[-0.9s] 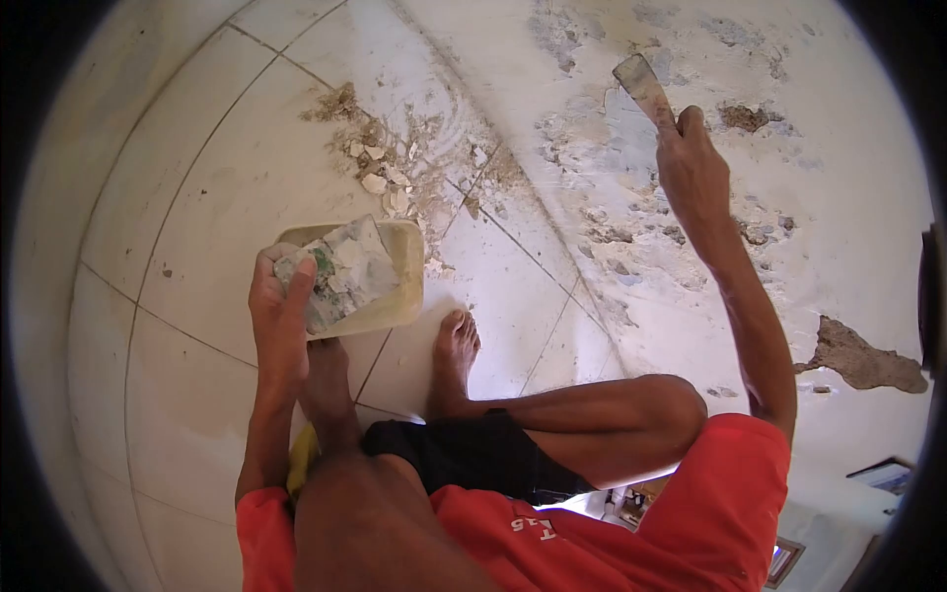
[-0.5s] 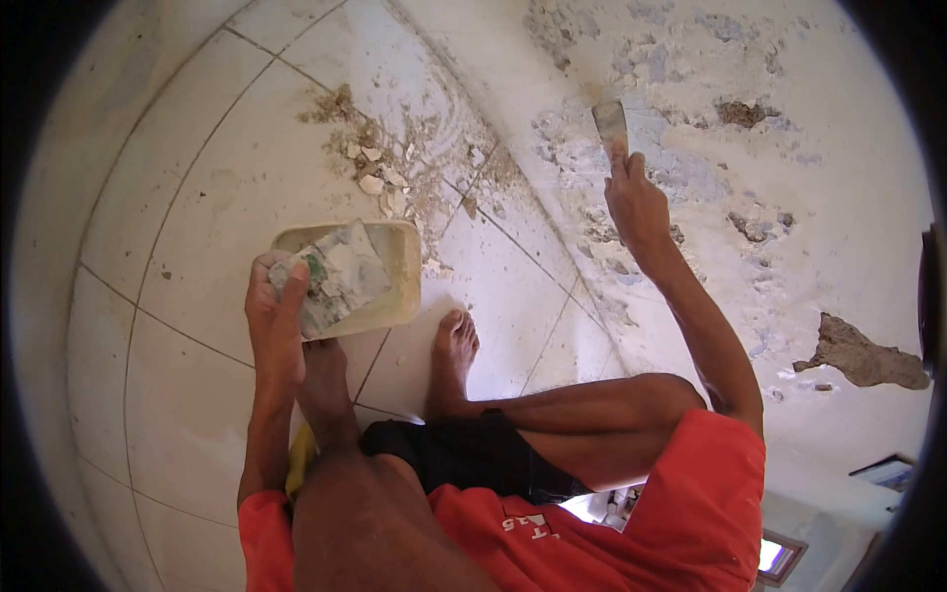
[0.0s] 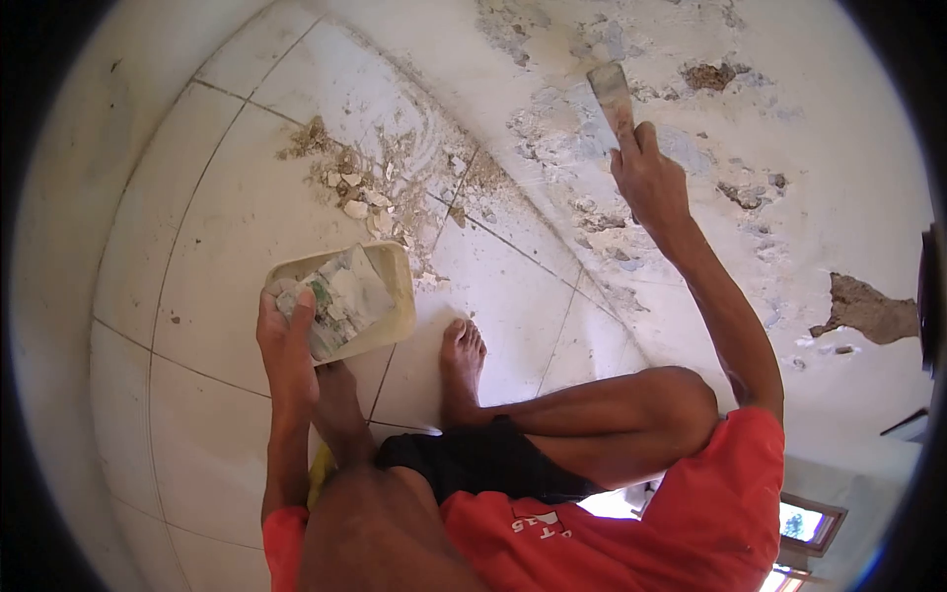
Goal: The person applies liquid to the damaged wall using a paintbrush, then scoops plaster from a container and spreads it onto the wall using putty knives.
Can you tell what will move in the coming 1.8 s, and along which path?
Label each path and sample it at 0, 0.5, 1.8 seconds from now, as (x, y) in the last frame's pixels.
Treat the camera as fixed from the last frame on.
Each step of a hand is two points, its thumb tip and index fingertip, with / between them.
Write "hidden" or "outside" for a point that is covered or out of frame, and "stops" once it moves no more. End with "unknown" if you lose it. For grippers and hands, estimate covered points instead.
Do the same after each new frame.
narrow putty knife with wooden handle: (613, 96) (595, 136) (637, 189)
cream plastic plaster container: (360, 299) (374, 301) (403, 305)
wide plaster-covered scraper: (334, 300) (345, 300) (376, 288)
left hand: (303, 289)/(301, 278) (316, 295)/(310, 281) (351, 282)/(342, 267)
right hand: (617, 158)/(624, 116) (604, 193)/(611, 159) (650, 234)/(658, 217)

